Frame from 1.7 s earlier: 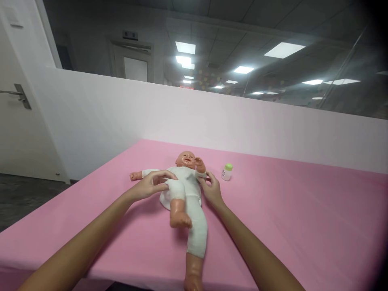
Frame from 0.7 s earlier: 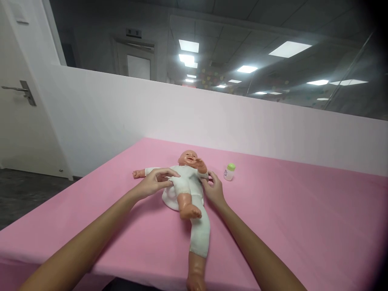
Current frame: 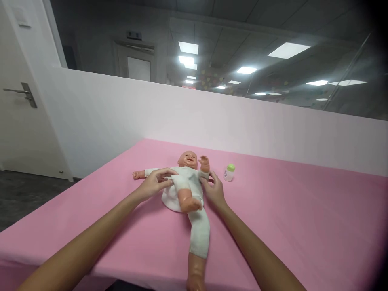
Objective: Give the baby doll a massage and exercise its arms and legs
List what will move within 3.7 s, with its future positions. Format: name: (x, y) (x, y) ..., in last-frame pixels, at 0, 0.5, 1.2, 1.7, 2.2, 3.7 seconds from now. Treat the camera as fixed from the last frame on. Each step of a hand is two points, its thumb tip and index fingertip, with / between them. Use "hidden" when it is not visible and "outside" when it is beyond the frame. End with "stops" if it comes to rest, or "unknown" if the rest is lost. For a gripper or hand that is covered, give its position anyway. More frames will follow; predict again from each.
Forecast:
left hand: (175, 181)/(178, 177) (174, 182)/(178, 178) (164, 199)/(170, 191) (160, 207)/(163, 203) (163, 203)/(168, 204) (180, 188)/(176, 191)
right hand: (203, 179)/(202, 174) (207, 175)/(206, 172) (214, 173)/(213, 177) (214, 173)/(213, 175) (213, 175)/(213, 183) outside

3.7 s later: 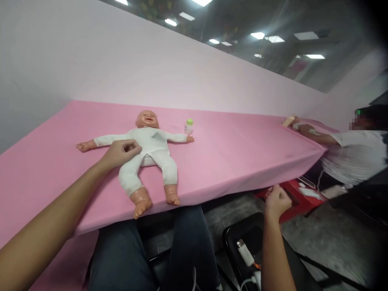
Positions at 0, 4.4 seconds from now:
right hand: (276, 186)/(268, 191) (248, 229)/(267, 238)

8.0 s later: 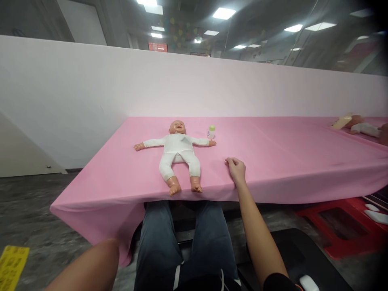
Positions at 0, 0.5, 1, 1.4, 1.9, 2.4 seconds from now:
right hand: (228, 159)/(225, 161) (228, 159)/(224, 162) (225, 159)/(222, 163) (208, 157)/(202, 153) (191, 158)/(183, 151) (181, 152)/(174, 146)

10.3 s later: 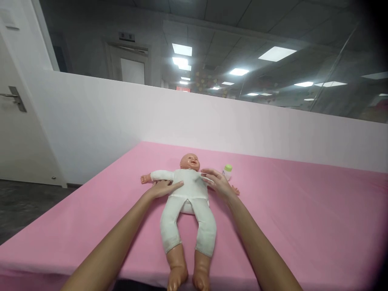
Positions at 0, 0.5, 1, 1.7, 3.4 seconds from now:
baby doll in white bodysuit: hidden (191, 191) (191, 193) (192, 195) outside
right hand: (207, 174)/(203, 171) (202, 156)/(196, 159) (203, 154)/(194, 156) (210, 152)/(192, 156) (305, 145)/(330, 130)

